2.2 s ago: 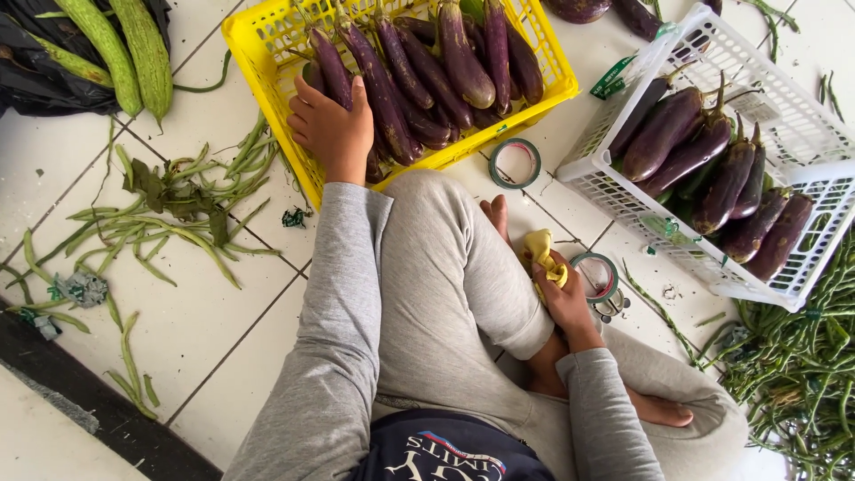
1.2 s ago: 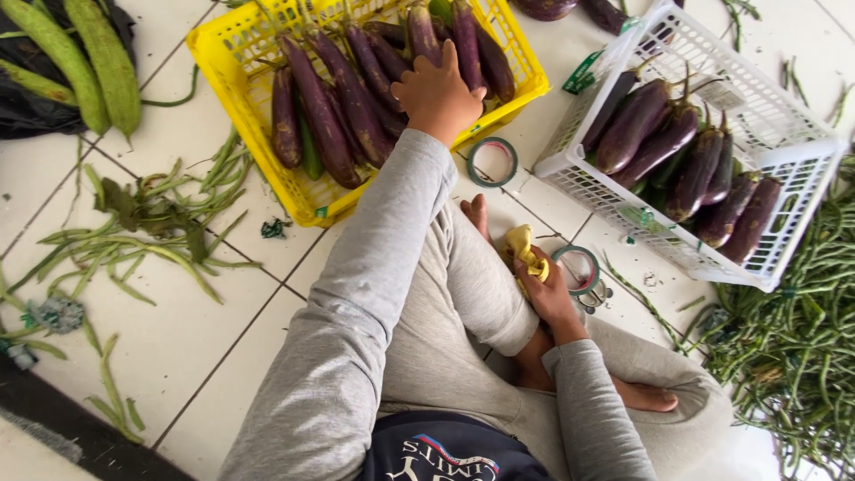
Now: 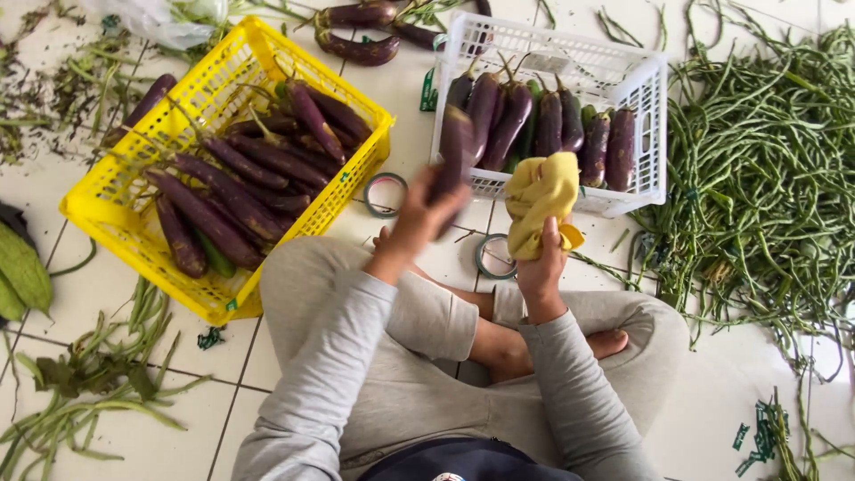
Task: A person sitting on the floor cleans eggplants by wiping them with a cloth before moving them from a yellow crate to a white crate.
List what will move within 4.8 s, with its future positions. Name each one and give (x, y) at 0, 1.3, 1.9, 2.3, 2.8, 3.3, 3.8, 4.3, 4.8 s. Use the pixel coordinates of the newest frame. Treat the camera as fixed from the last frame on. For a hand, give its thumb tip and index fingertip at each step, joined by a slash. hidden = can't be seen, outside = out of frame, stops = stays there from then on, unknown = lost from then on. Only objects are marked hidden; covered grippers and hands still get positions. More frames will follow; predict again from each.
purple eggplant: (452, 160) (496, 188) (504, 210) (510, 209) (478, 194) (496, 196) (503, 209) (523, 214) (511, 208)
yellow cloth: (540, 200) (518, 225) (542, 228) (560, 223) (529, 229) (515, 220) (519, 224) (559, 225) (544, 247)
left hand: (468, 189)/(457, 169) (502, 204)/(496, 192) (523, 225)/(514, 186) (530, 235)/(521, 190) (499, 199)/(479, 173) (497, 200)/(504, 189) (506, 212)/(506, 207) (531, 220)/(515, 188) (531, 239)/(514, 196)
right hand: (555, 220)/(563, 195) (495, 244)/(513, 221) (569, 219)/(541, 208) (564, 228)/(566, 223) (519, 221)/(523, 215) (484, 248)/(513, 203) (500, 240)/(506, 221) (568, 216)/(559, 206) (542, 229)/(532, 238)

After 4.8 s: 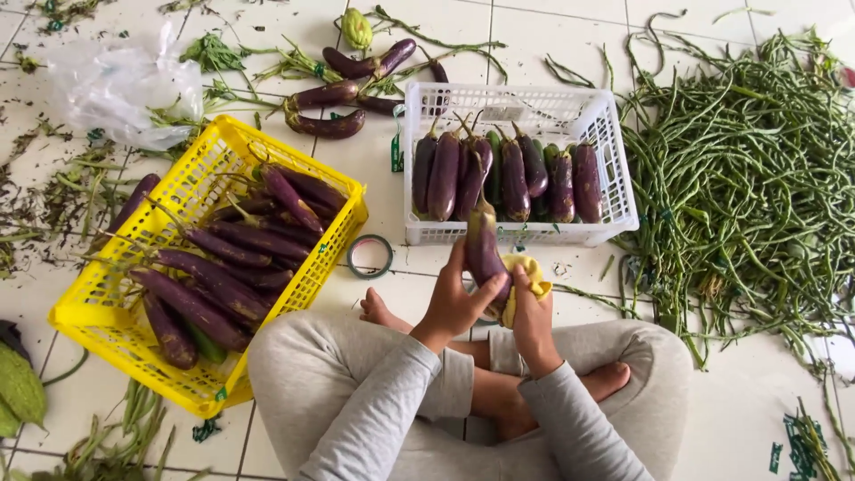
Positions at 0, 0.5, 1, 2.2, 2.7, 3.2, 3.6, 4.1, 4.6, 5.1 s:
purple eggplant: (484, 250) (452, 235) (439, 217) (436, 223) (470, 233) (480, 264) (463, 238) (439, 230) (464, 246) (481, 255)
yellow cloth: (525, 281) (483, 249) (474, 254) (471, 279) (491, 264) (513, 244) (493, 252) (467, 271) (490, 254) (510, 258)
left hand: (507, 279)/(485, 237) (461, 248)/(456, 225) (446, 224)/(432, 207) (434, 218)/(430, 204) (474, 238)/(466, 220) (483, 259)/(485, 229) (458, 247)/(469, 223) (419, 235)/(443, 213) (453, 249)/(467, 227) (490, 265)/(492, 235)
right hand: (519, 264)/(512, 274) (463, 269)/(470, 243) (464, 266)/(466, 252) (458, 297)/(456, 280) (474, 282)/(485, 249) (500, 269)/(515, 236) (459, 291)/(473, 251) (430, 309)/(445, 269) (454, 293)/(475, 247) (481, 291)/(504, 244)

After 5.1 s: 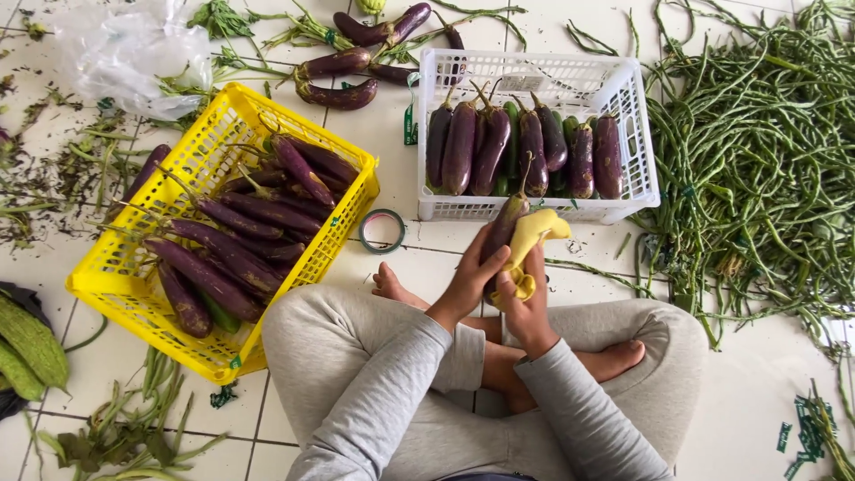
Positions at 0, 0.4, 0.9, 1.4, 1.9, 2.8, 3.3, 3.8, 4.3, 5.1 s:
purple eggplant: (500, 240) (493, 229) (478, 231) (491, 235) (488, 232) (498, 252) (491, 254) (497, 257) (483, 249) (503, 270)
yellow cloth: (529, 244) (514, 250) (492, 264) (507, 261) (531, 255) (555, 245) (558, 243) (562, 238) (553, 239) (526, 254)
left hand: (510, 251)/(512, 221) (482, 232)/(494, 209) (450, 228)/(461, 198) (487, 242)/(488, 217) (498, 250)/(476, 212) (515, 268)/(506, 238) (508, 265)/(506, 240) (515, 277)/(513, 235) (505, 263)/(507, 237) (512, 287)/(520, 248)
right hand: (499, 277)/(523, 230) (487, 284)/(509, 239) (463, 292)/(480, 252) (486, 277)/(494, 247) (554, 246)/(529, 229) (565, 238)/(557, 233) (557, 257)/(558, 245) (559, 246)/(563, 236) (547, 255)/(555, 242) (526, 244)/(516, 241)

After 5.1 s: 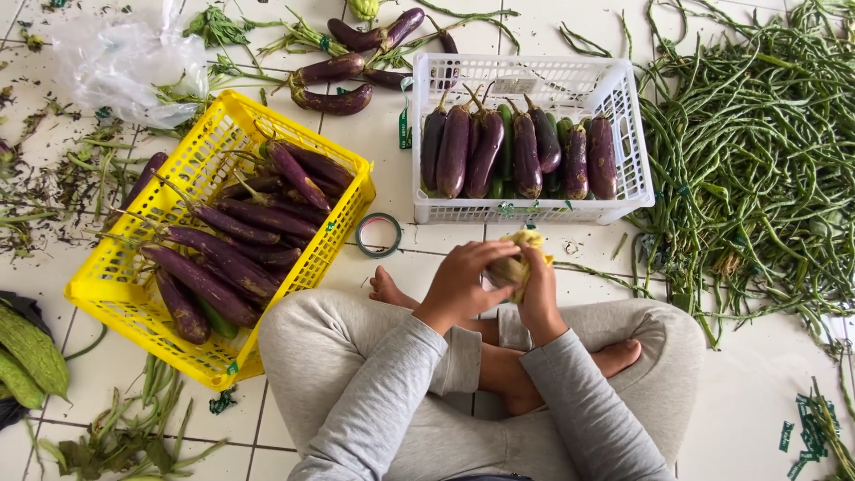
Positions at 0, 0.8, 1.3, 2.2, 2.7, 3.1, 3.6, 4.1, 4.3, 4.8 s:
purple eggplant: (504, 271) (501, 271) (507, 283) (469, 239) (479, 241) (490, 258) (496, 255) (410, 225) (412, 228) (425, 233)
yellow cloth: (526, 254) (528, 262) (529, 262) (527, 240) (537, 244) (528, 262) (516, 274) (492, 264) (457, 292) (823, 208)
left hand: (513, 288)/(519, 249) (520, 290)/(520, 258) (510, 298)/(525, 269) (507, 268)/(498, 239) (504, 242)/(494, 236) (520, 279)/(513, 250) (520, 290)/(509, 245) (424, 209)/(412, 212) (423, 211)/(414, 217) (431, 219)/(432, 222)
right hand: (526, 244)/(516, 241) (549, 244)/(523, 240) (543, 241)/(516, 238) (509, 250)/(508, 243) (548, 243)/(543, 243) (543, 242)/(525, 244) (521, 249)/(503, 248) (487, 248)/(488, 253) (470, 293)/(465, 323) (840, 242)/(817, 215)

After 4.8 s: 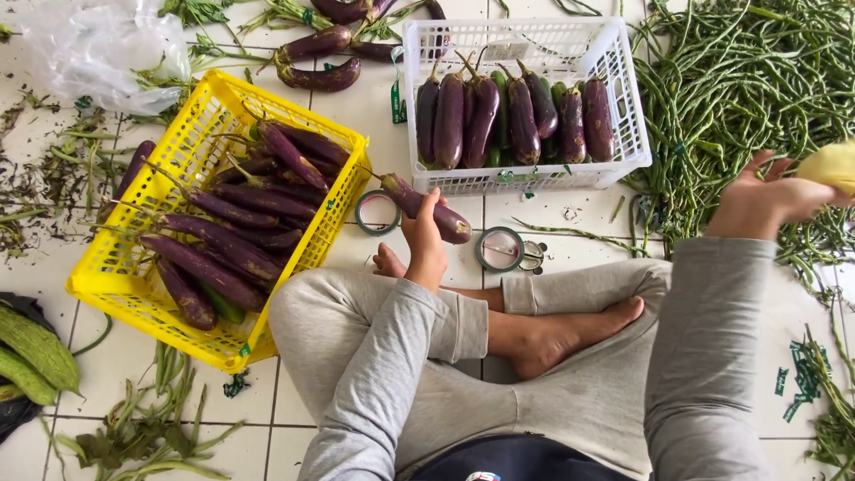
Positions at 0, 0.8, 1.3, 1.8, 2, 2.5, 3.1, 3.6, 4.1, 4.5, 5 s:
purple eggplant: (426, 208) (431, 212) (437, 212) (447, 215) (434, 206) (447, 216) (446, 217) (441, 221) (461, 220) (467, 221) (466, 226)
yellow cloth: (828, 167) (823, 128) (407, 401) (731, 232) (488, 131) (775, 174) (383, 356) (643, 226) (727, 91) (662, 146) (663, 104)
left hand: (432, 194)/(432, 197) (447, 195)/(435, 200) (454, 197)/(440, 200) (462, 205)/(456, 205) (438, 194)/(460, 201) (462, 208)/(458, 210) (467, 206)/(450, 209) (468, 214)/(449, 215) (484, 225)/(469, 214) (491, 229)/(476, 217) (499, 228)/(477, 221)
right hand: (845, 201)/(821, 174) (821, 182)/(811, 154) (472, 360)/(442, 378) (746, 188)/(743, 179) (490, 225)/(462, 235) (754, 200)/(740, 182) (490, 334)/(457, 313) (623, 178)/(591, 184) (738, 173)/(727, 161) (624, 208)/(584, 183) (710, 173)/(694, 161)

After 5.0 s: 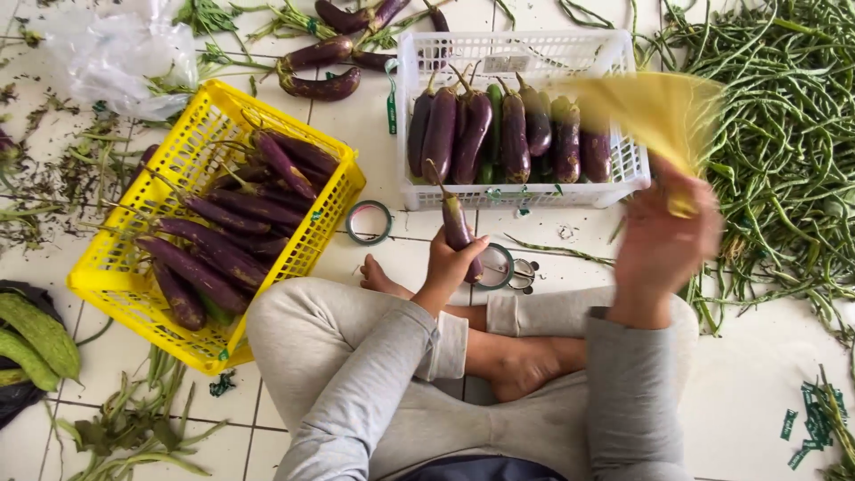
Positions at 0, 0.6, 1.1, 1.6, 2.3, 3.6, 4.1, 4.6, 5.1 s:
purple eggplant: (460, 237) (452, 236) (448, 261) (473, 243) (471, 233) (441, 278) (468, 315) (489, 329) (502, 323)
yellow cloth: (655, 118) (294, 444) (461, 234) (514, 248) (530, 248) (547, 307) (544, 317) (553, 292) (532, 296)
left hand: (492, 240)/(472, 232) (480, 235)/(463, 228) (469, 234)/(459, 223) (487, 246)/(463, 223) (508, 256)/(496, 231) (461, 279)/(456, 266) (492, 317)/(482, 299) (480, 333)/(476, 293) (502, 324)/(498, 292)
right hand: (703, 190)/(687, 177) (362, 435)/(348, 451) (543, 252)/(530, 233) (527, 261)/(503, 251) (527, 241)/(522, 234) (585, 303)/(592, 277) (583, 316)/(597, 299) (558, 296)/(568, 282) (529, 318)/(547, 288)

